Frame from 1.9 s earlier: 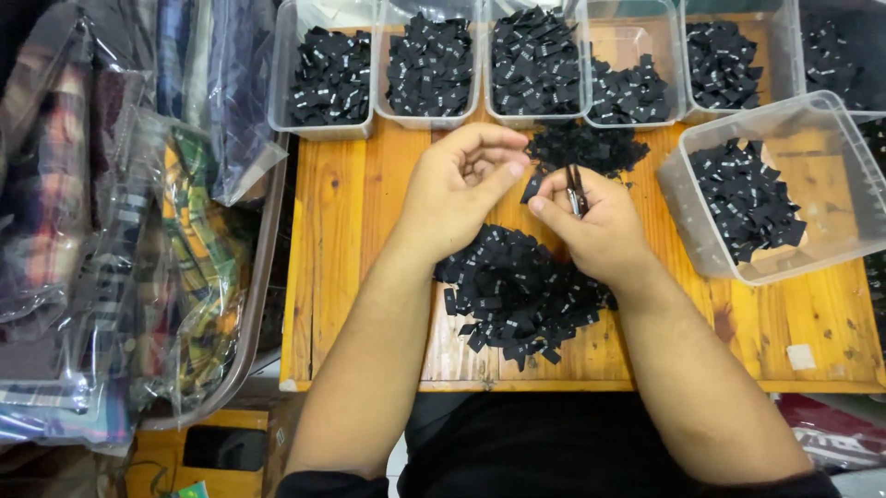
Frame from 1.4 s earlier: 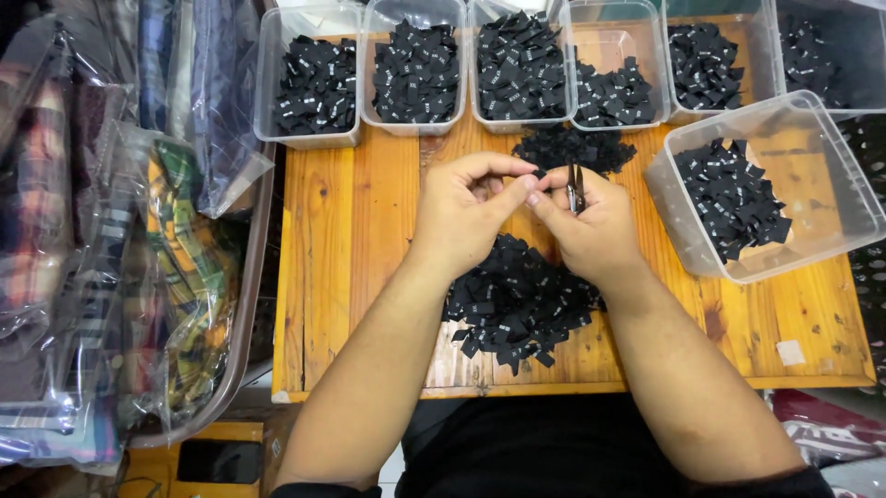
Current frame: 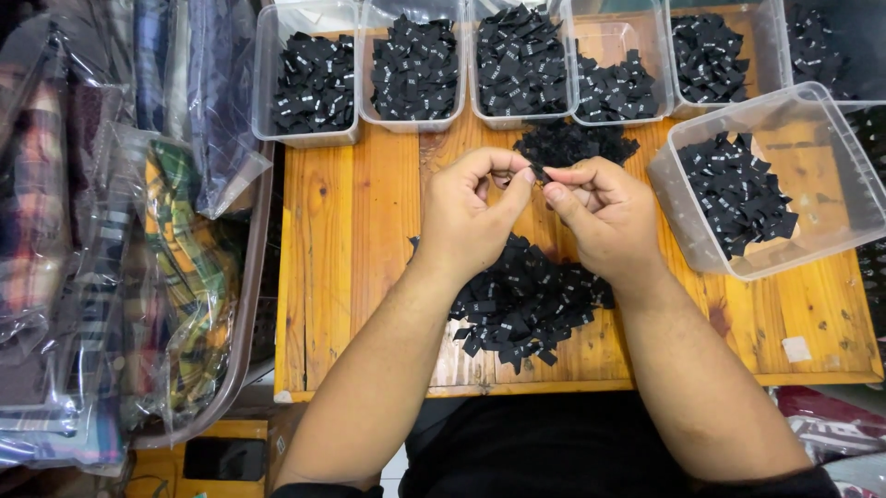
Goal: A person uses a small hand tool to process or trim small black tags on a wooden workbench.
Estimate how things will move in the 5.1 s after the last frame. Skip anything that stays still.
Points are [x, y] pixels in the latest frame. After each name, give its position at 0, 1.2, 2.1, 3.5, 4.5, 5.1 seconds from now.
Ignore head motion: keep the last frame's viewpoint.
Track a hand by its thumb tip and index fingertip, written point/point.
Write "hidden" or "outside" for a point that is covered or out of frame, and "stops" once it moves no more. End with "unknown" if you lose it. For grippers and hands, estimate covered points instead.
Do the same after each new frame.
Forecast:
small black thread snips: hidden hidden hidden hidden [583, 191] [606, 172]
small black fabric tag: [539, 172] [540, 167] [540, 169] [537, 169] [537, 175] [545, 190]
left hand: [526, 176]/[530, 170] [522, 164]/[524, 154] [527, 168]/[522, 157] [524, 164]/[504, 148] [504, 159]/[492, 145] [546, 197]/[536, 143]

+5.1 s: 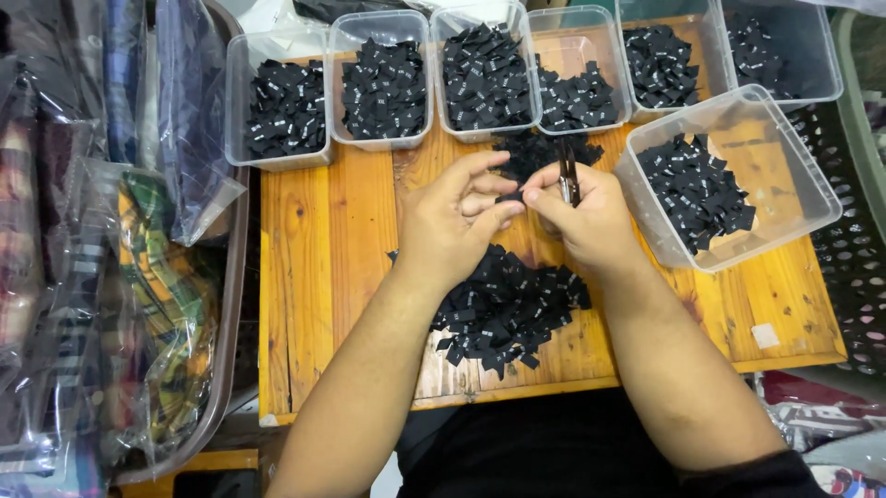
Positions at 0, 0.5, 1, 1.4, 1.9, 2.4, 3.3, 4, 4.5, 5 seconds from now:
small black thread snips: [569, 177] [654, 173] [735, 157] [704, 163] [666, 169] [630, 175] [550, 230] [559, 218] [573, 206] [572, 203]
small black fabric tag: hidden hidden hidden hidden hidden hidden [493, 249] [523, 229] [517, 215] [525, 216]
left hand: [513, 205]/[500, 154] [463, 208]/[474, 217] [468, 209]/[492, 177] [446, 219]/[445, 208] [438, 209]/[442, 200] [419, 235]/[416, 227] [481, 255]/[499, 210] [523, 237]/[531, 211] [519, 217]/[516, 200] [519, 232]/[522, 214]
right hand: [528, 191]/[528, 187] [606, 160]/[608, 166] [710, 163]/[705, 162] [800, 304]/[861, 344] [762, 364]/[772, 379] [599, 181]/[589, 201] [514, 247]/[510, 226] [522, 230]/[522, 235] [531, 214]/[533, 202] [538, 215]/[537, 209]

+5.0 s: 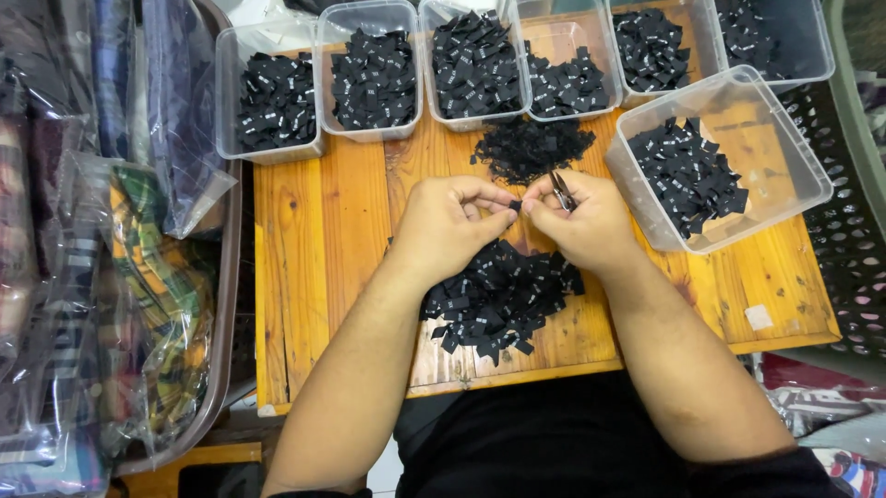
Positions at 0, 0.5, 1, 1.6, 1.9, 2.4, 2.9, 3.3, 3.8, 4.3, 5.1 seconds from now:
small black thread snips: [562, 191] [568, 180] [565, 180] [553, 188] [530, 193] hidden hidden hidden hidden hidden hidden
small black fabric tag: [515, 205] [520, 189] [518, 191] [512, 181] [510, 176] [515, 183] [514, 183] [515, 185] [515, 183] [510, 183] [505, 187]
left hand: [509, 221]/[512, 202] [510, 209]/[516, 189] [507, 204]/[513, 187] [500, 193]/[507, 180] [494, 186]/[500, 174] [499, 188]/[503, 176] [501, 190]/[503, 178] [502, 188]/[504, 181] [501, 187]/[504, 181] [498, 188]/[502, 182] [491, 194]/[498, 186]
right hand: [529, 203]/[528, 197] [533, 181]/[531, 180] [530, 181]/[530, 180] [551, 178]/[526, 176] [542, 190]/[524, 180] [535, 202]/[525, 189] [533, 200]/[525, 189] [533, 201]/[527, 188] [534, 199]/[526, 187] [528, 194]/[523, 189] [523, 193]/[525, 205]

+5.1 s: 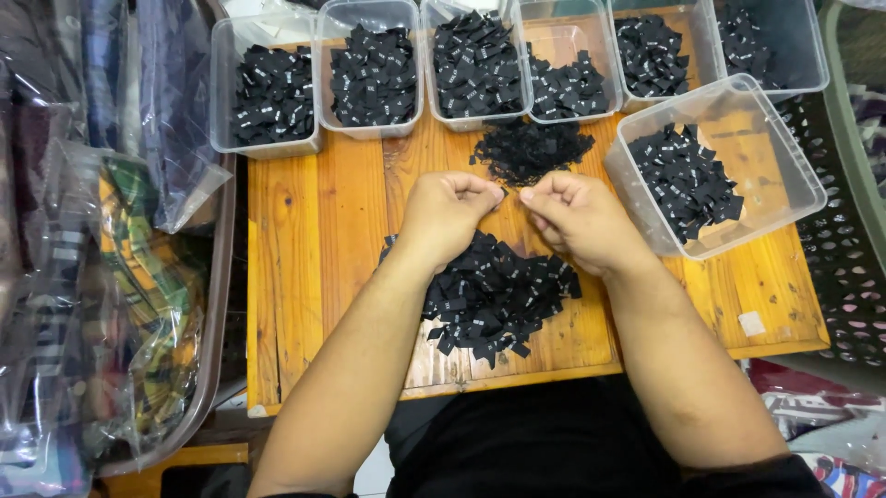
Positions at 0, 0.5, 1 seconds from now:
left hand: [493, 195]/[500, 187] [498, 188]/[501, 176] [514, 193]/[510, 185]
right hand: [525, 195]/[527, 207] [545, 175]/[534, 173] [528, 195]/[530, 184]

